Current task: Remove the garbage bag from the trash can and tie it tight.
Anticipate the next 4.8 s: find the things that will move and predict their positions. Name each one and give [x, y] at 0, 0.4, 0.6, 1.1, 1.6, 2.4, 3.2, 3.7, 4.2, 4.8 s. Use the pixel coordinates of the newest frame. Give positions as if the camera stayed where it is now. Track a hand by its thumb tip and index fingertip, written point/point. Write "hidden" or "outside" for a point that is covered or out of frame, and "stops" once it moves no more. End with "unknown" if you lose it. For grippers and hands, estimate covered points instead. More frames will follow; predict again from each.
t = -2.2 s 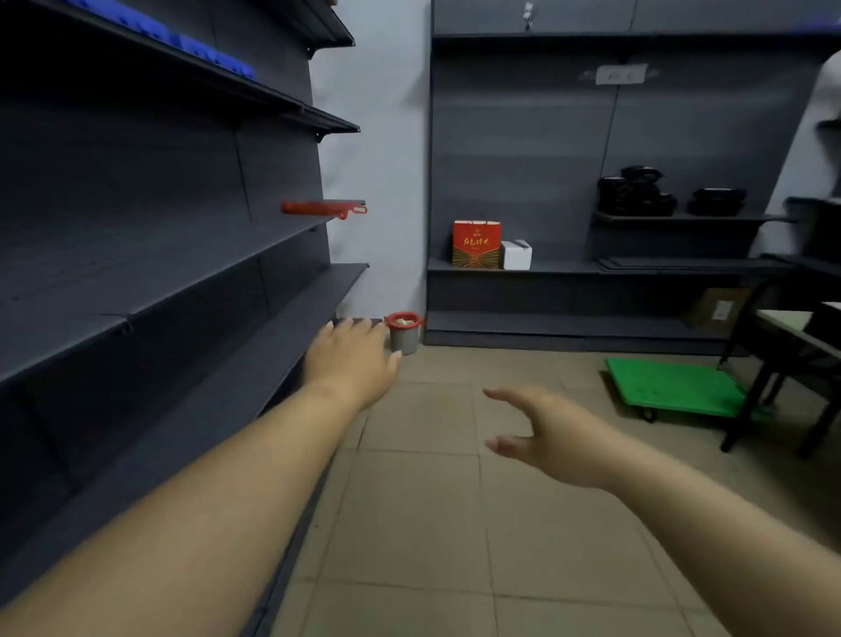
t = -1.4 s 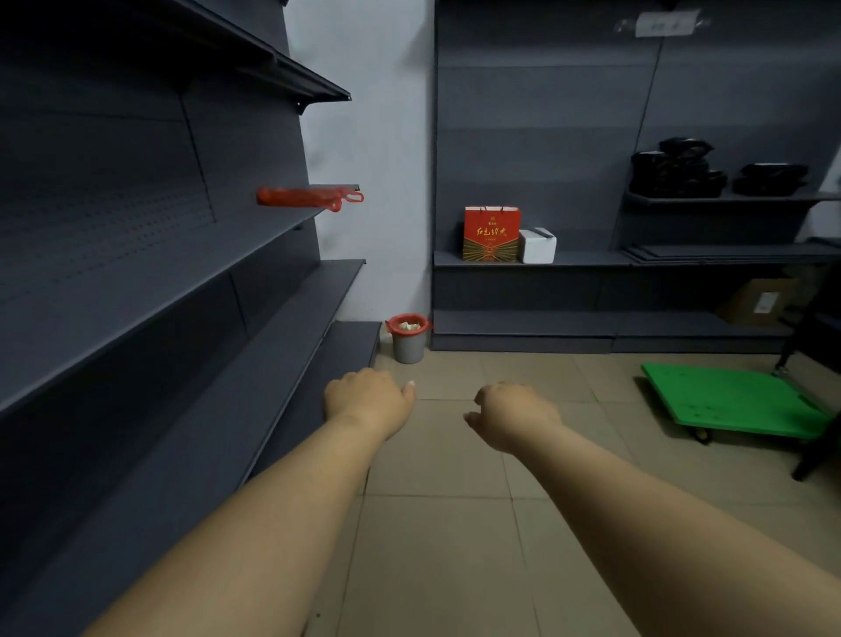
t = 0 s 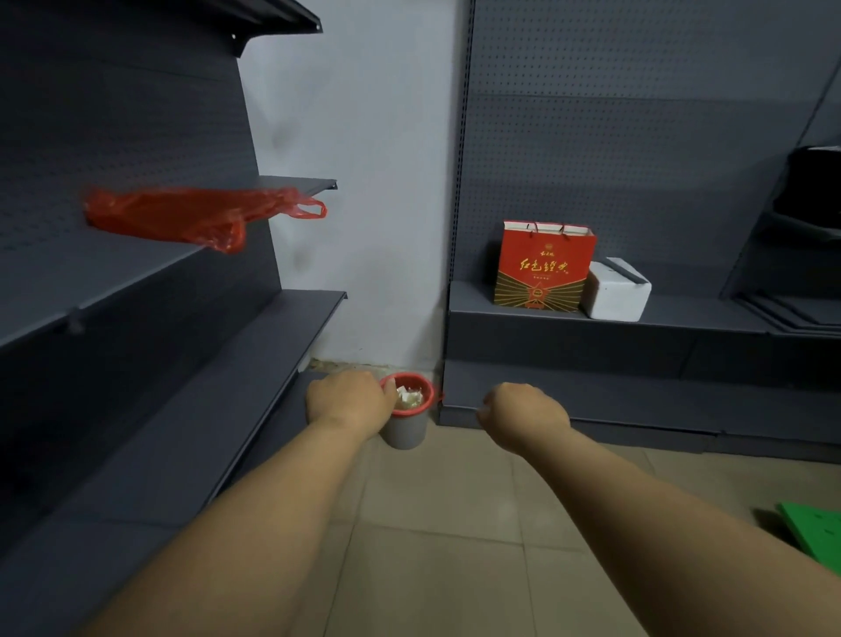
left hand: [390, 373]/[367, 388] [400, 301]/[385, 314] [403, 289]/[391, 299] [404, 277]/[395, 287] [391, 332]/[383, 342] [372, 383]/[367, 392] [380, 382]/[379, 390] [379, 386]/[376, 393] [377, 384]/[377, 388] [375, 381]/[378, 382]
right hand: [488, 407]/[491, 419] [467, 326]/[471, 330] [463, 310]/[464, 313] [448, 277]/[448, 281] [437, 331]/[437, 332] [441, 395]/[440, 394] [438, 376]/[435, 377] [428, 378]/[434, 383] [428, 375]/[429, 378] [433, 370]/[431, 373]

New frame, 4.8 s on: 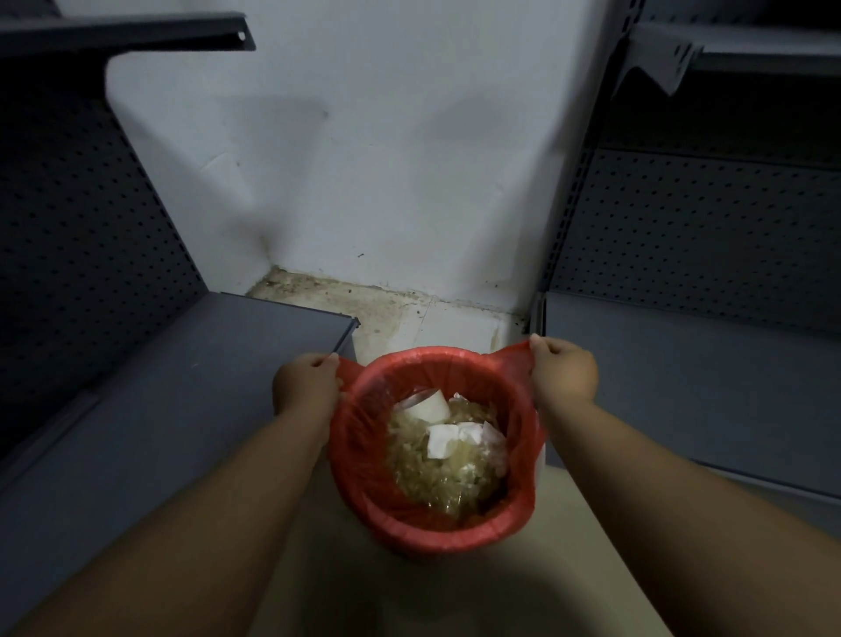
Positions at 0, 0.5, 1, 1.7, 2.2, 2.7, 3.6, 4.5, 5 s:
red garbage bag with trash: [436, 448] [428, 439] [423, 424] [416, 430] [407, 434] [404, 431] [404, 421] [436, 433] [420, 437]
left hand: [331, 353]/[340, 357] [310, 349]/[314, 346] [345, 337]/[328, 357] [342, 363]/[322, 371] [336, 367]/[336, 387] [304, 310]/[310, 324] [360, 255]/[374, 279] [414, 278]/[469, 321] [431, 316]/[443, 328]
right hand: [537, 335]/[526, 341] [542, 331]/[529, 335] [522, 339]/[539, 351] [502, 366]/[513, 373] [476, 358]/[474, 376] [498, 306]/[501, 325] [464, 280]/[481, 305] [437, 328]/[460, 331] [459, 343]/[445, 329]

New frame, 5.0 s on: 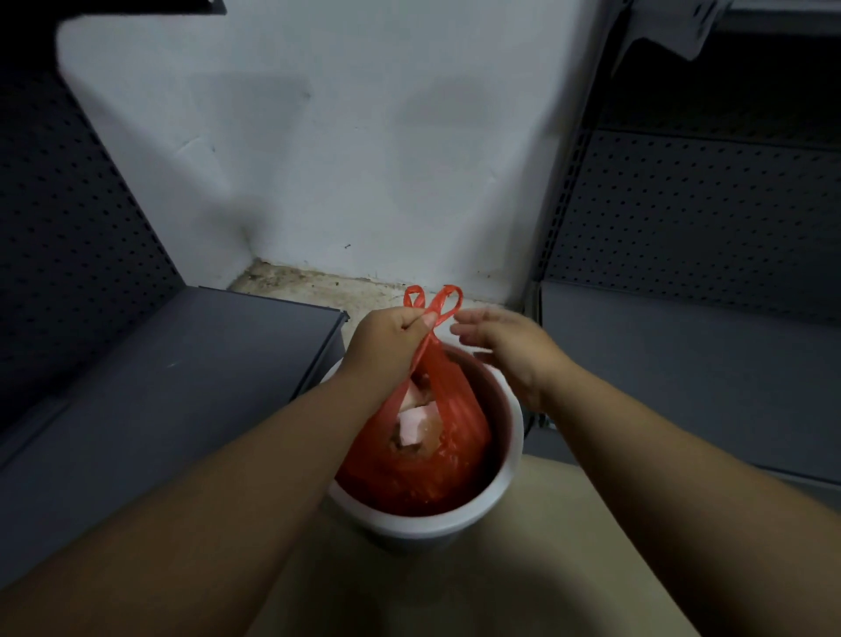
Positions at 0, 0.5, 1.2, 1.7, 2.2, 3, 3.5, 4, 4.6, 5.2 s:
red garbage bag with trash: [420, 440] [410, 436] [415, 431] [414, 426] [415, 431] [425, 462] [438, 464] [433, 466] [429, 475] [428, 474]
left hand: [429, 308]/[441, 321] [411, 342]/[415, 365] [393, 315]/[384, 338] [384, 324]/[353, 276] [378, 322]/[401, 357] [431, 349]/[443, 383] [403, 301]/[462, 378] [435, 369]/[455, 377] [428, 370]/[430, 364] [443, 395]/[431, 408]
right hand: [459, 337]/[444, 322] [430, 365]/[431, 371] [460, 344]/[477, 359] [481, 326]/[482, 341] [497, 328]/[481, 346] [489, 299]/[483, 344] [426, 366]/[440, 361] [487, 334]/[485, 347] [433, 407]/[442, 410] [447, 399]/[444, 401]

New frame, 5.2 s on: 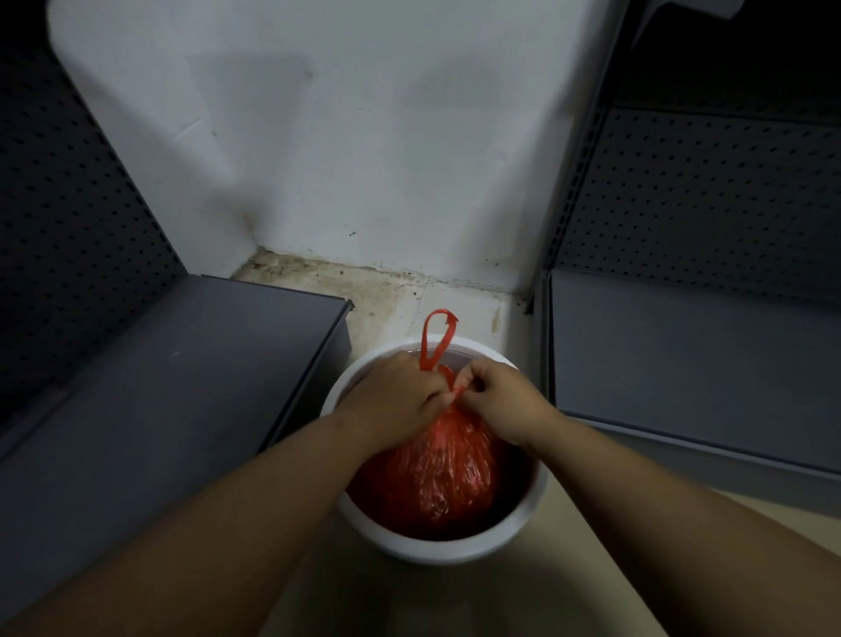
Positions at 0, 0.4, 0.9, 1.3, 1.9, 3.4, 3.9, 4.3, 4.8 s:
red garbage bag with trash: [436, 468] [435, 475] [433, 483] [435, 484] [427, 488] [423, 462] [438, 422] [561, 139] hidden
left hand: [451, 386]/[439, 399] [451, 379]/[455, 407] [447, 384]/[440, 408] [455, 389]/[434, 421] [438, 383]/[434, 408] [375, 388]/[378, 355] [378, 336]/[373, 337] outside unknown
right hand: [456, 390]/[452, 392] [428, 408]/[447, 393] [444, 405]/[452, 407] [458, 400]/[456, 404] [436, 401]/[434, 398] [449, 401]/[449, 403] [464, 354]/[463, 355] outside/[603, 23] unknown

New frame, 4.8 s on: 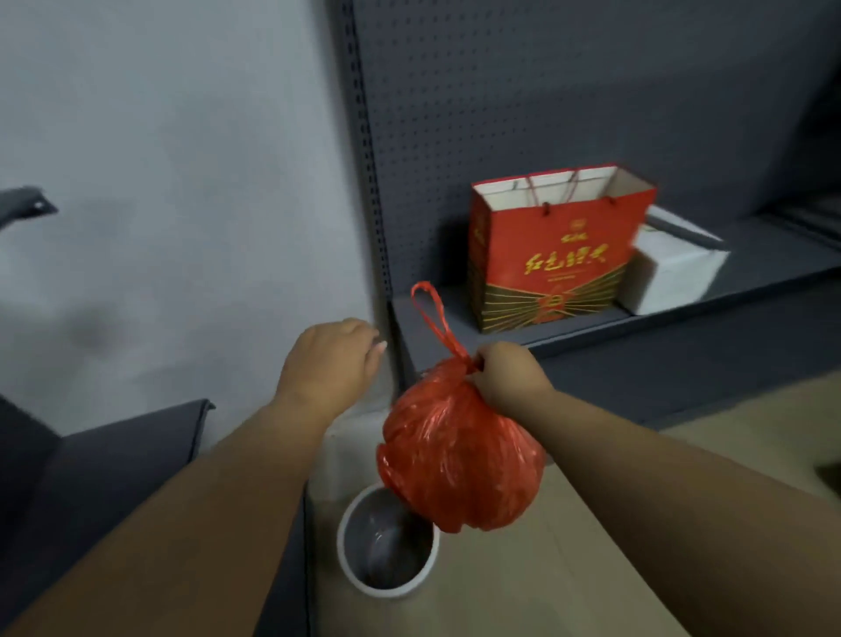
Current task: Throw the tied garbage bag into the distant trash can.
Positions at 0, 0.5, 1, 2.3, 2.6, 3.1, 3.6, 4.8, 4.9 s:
red garbage bag with trash: [461, 450] outside hidden hidden hidden hidden hidden hidden hidden
left hand: [381, 347]/[365, 353] outside unknown
right hand: [464, 370]/[472, 374] outside unknown

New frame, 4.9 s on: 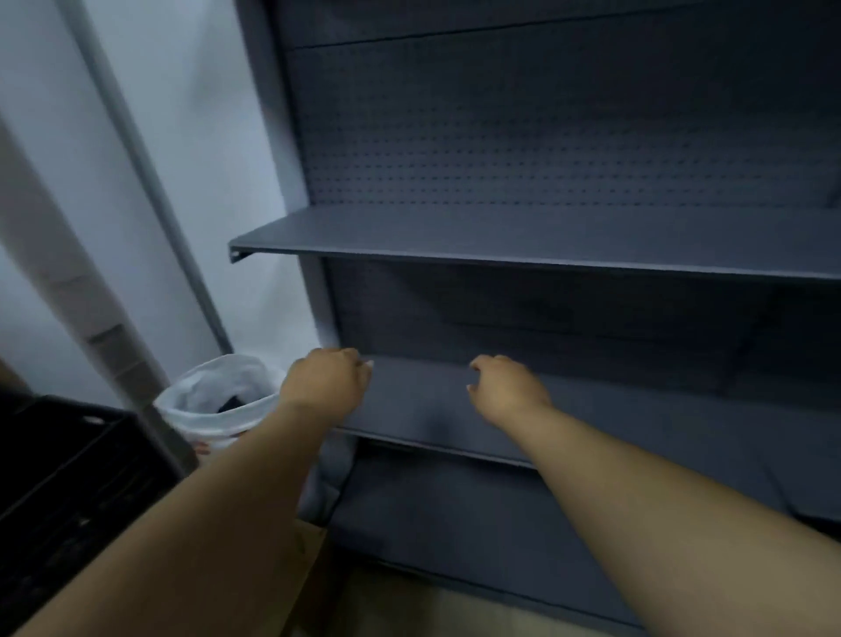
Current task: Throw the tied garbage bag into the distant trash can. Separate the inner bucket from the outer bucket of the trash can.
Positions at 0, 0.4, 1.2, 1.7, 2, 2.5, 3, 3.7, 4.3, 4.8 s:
left hand: [368, 359]/[356, 362] [780, 402]/[742, 399] outside unknown
right hand: [472, 380]/[473, 361] outside unknown

